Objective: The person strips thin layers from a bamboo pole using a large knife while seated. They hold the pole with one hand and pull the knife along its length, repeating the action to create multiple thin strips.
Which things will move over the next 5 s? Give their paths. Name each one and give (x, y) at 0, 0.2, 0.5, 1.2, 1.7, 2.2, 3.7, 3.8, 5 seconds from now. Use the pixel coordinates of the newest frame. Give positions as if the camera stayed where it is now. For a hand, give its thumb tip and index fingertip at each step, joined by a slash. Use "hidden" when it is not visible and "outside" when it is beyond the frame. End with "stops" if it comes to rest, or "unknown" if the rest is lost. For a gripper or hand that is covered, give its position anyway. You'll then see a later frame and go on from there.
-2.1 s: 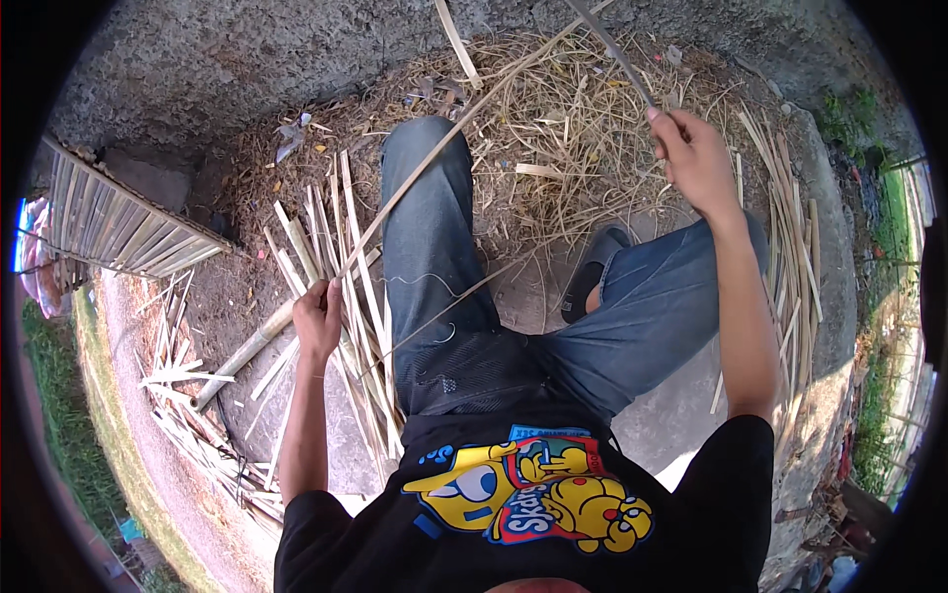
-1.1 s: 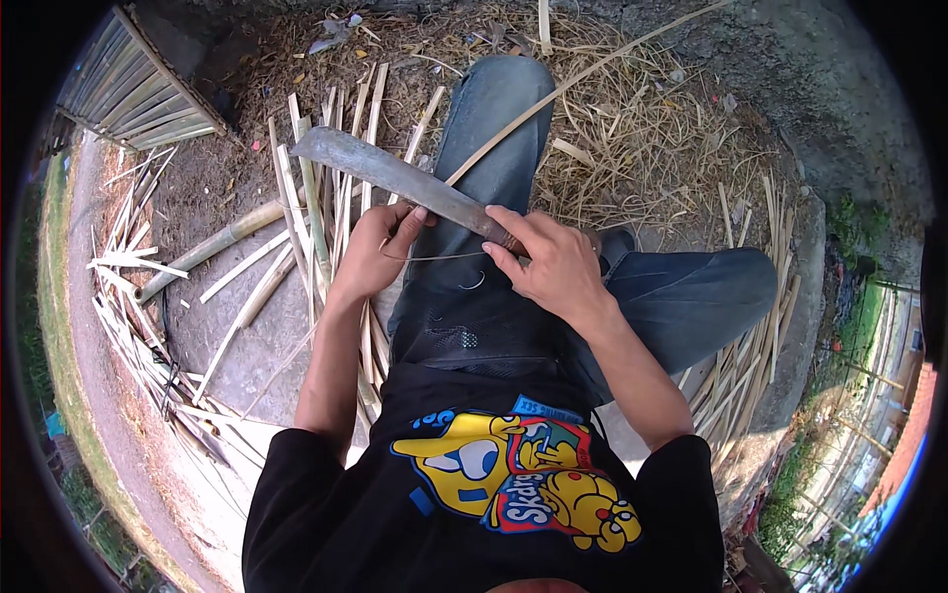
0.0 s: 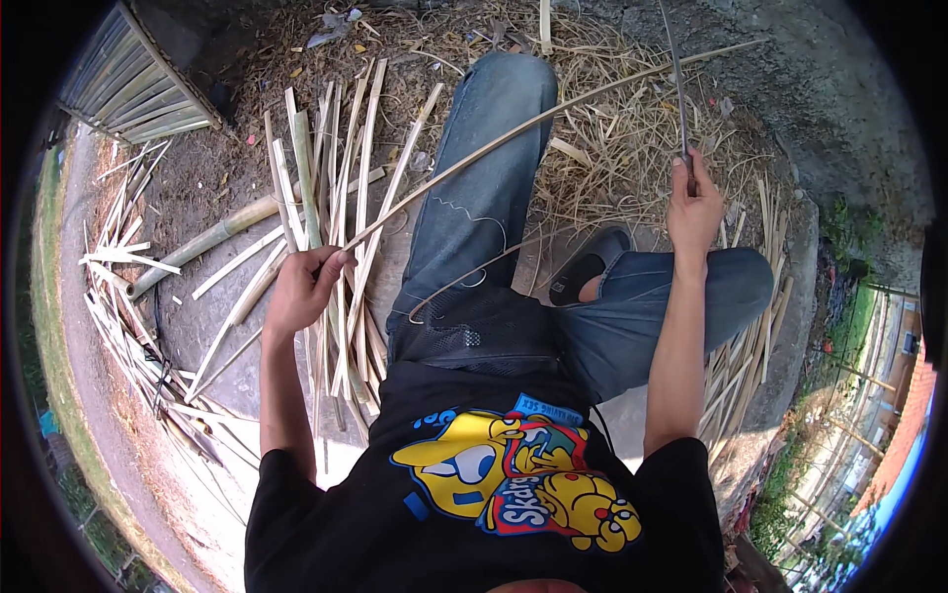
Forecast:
large knife with wooden handle: (680, 92) (474, 132) (491, 113) (682, 105) (494, 93) (560, 78) (671, 80) (673, 74) (451, 129)
long thin bamboo strip: (481, 151) (487, 153) (481, 147) (473, 154) (448, 123) (452, 154) (386, 106) (415, 117) (495, 155)
left hand: (346, 250)/(347, 260) (373, 234)/(372, 245) (337, 267)/(339, 279) (252, 294)/(246, 313) (242, 281)/(234, 305) (217, 296)/(207, 318) (372, 76)/(416, 57) (405, 87)/(443, 74) (399, 206)/(399, 215)
right hand: (668, 158)/(677, 145) (532, 209)/(537, 177) (527, 201)/(533, 169) (674, 167)/(684, 146) (552, 169)/(547, 142) (616, 158)/(616, 129) (571, 139)/(591, 111) (573, 131)/(594, 106) (501, 206)/(524, 184)

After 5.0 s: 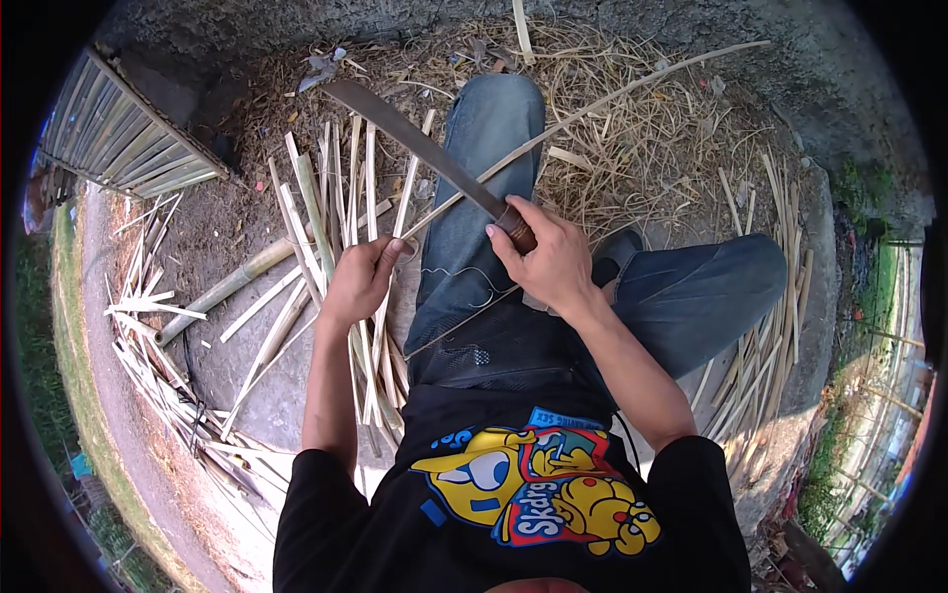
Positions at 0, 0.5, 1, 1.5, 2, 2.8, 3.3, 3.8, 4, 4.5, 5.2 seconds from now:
large knife with wooden handle: (437, 157) (422, 200) (437, 168) (418, 189) (467, 130) (538, 98) (774, 118) (623, 66) (486, 101) (631, 72) (524, 95)
long thin bamboo strip: (486, 175) (497, 161) (501, 161) (493, 155) (469, 168) (463, 158) (439, 151) (467, 136) (460, 154) (467, 163) (471, 166)
left hand: (400, 237)/(403, 245) (419, 240)/(428, 277) (395, 254)/(398, 288) (378, 262)/(379, 294) (301, 297)/(302, 312) (276, 310)/(275, 334) (257, 339)/(259, 358) (309, 272)/(298, 292) (333, 275)/(320, 295) (332, 279)/(323, 300) (321, 302)/(313, 319)
right hand: (495, 225)/(516, 201) (492, 233)/(529, 218) (513, 201)/(547, 193) (494, 211)/(527, 199) (540, 158)/(570, 153) (600, 154)/(625, 149) (770, 128)/(750, 148) (644, 110)/(648, 132) (544, 162)/(569, 168) (621, 119)/(634, 132) (577, 156)/(597, 162)

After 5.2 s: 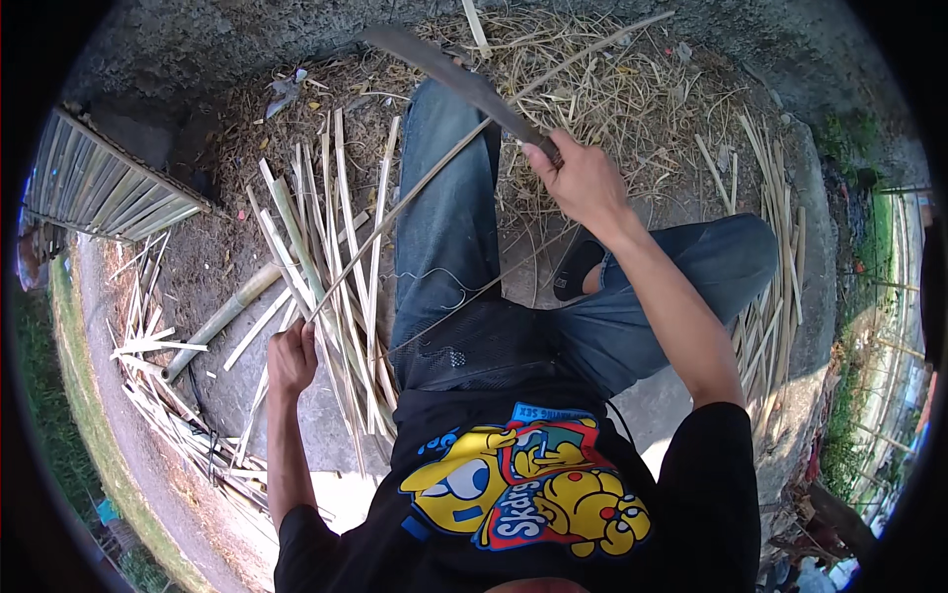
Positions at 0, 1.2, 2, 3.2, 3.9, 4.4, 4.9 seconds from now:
large knife with wooden handle: (474, 89) (401, 155) (469, 91) (584, 62) (671, 78) (631, 59) (510, 108)
long thin bamboo strip: (437, 168) (437, 176) (430, 177) hidden (462, 148) (447, 154) (444, 158)
left hand: (308, 319)/(302, 336) (371, 262)/(362, 277) (297, 329)/(296, 333) unknown
right hand: (535, 142)/(559, 145) (471, 198)/(503, 193) (533, 138)/(560, 141) (538, 102)/(546, 111) (620, 101)/(625, 98) (605, 92)/(626, 83) (544, 153)/(541, 154)

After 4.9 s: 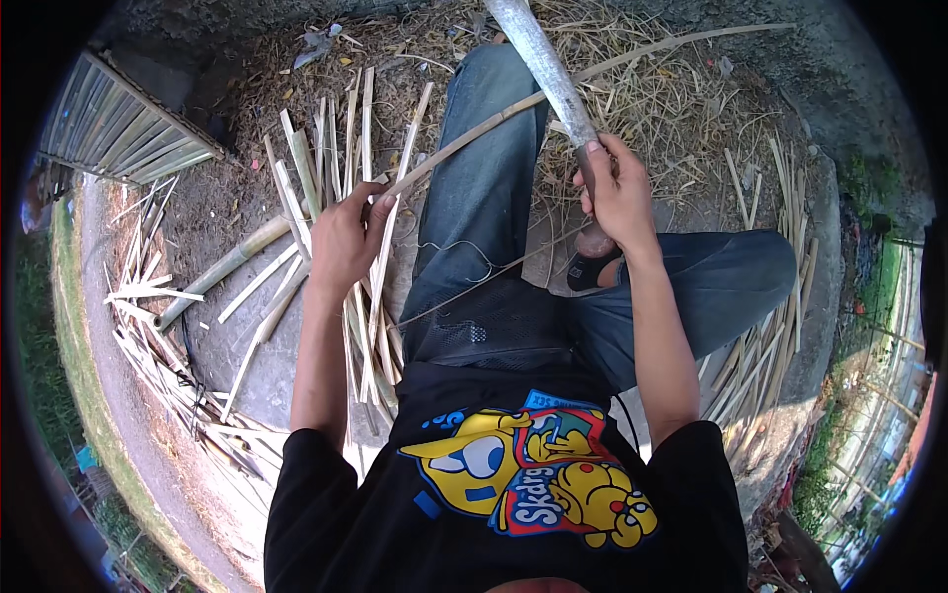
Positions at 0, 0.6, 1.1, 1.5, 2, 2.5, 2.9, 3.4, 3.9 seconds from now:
large knife with wooden handle: (558, 89) (560, 92) (576, 87) (595, 88) (531, 97) (513, 105) (539, 94) (584, 87) (607, 85)
left hand: (389, 193)/(372, 204) (384, 199)/(364, 220) (391, 202)/(364, 219) (388, 203)/(363, 225) (389, 198)/(364, 223) (393, 195)/(368, 219) (391, 198)/(368, 224) (401, 193)/(379, 220) (420, 188)/(394, 206)
right hand: (587, 140)/(581, 140) (559, 146)/(575, 110) (564, 139)/(580, 106) (576, 141)/(592, 109) (548, 156)/(562, 121) (535, 163)/(550, 124) (555, 151)/(571, 116) (575, 139)/(591, 108) (590, 132)/(606, 102)

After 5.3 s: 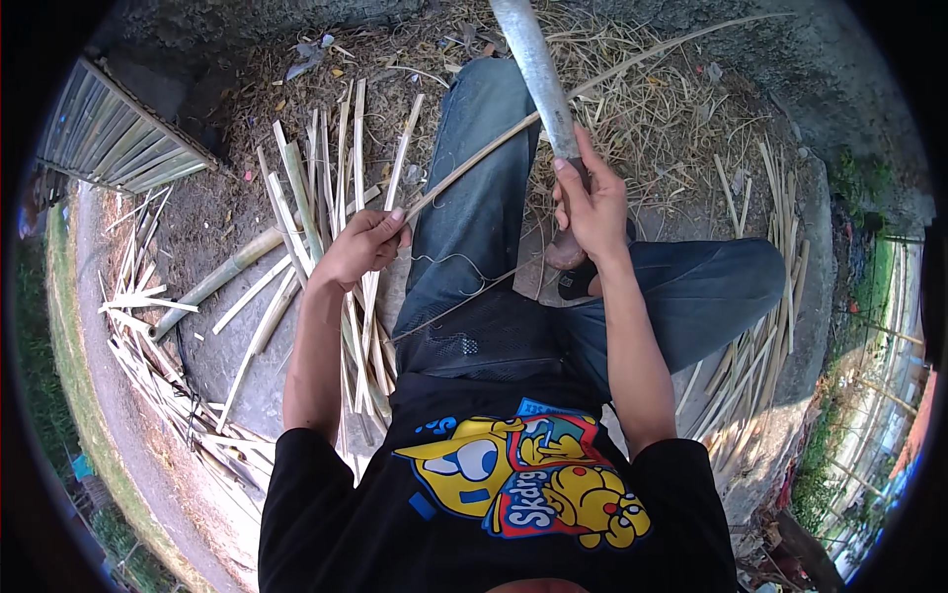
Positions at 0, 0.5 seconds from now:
large knife with wooden handle: (550, 96) (493, 111)
right hand: (554, 163)/(566, 127) (528, 190)/(531, 141)

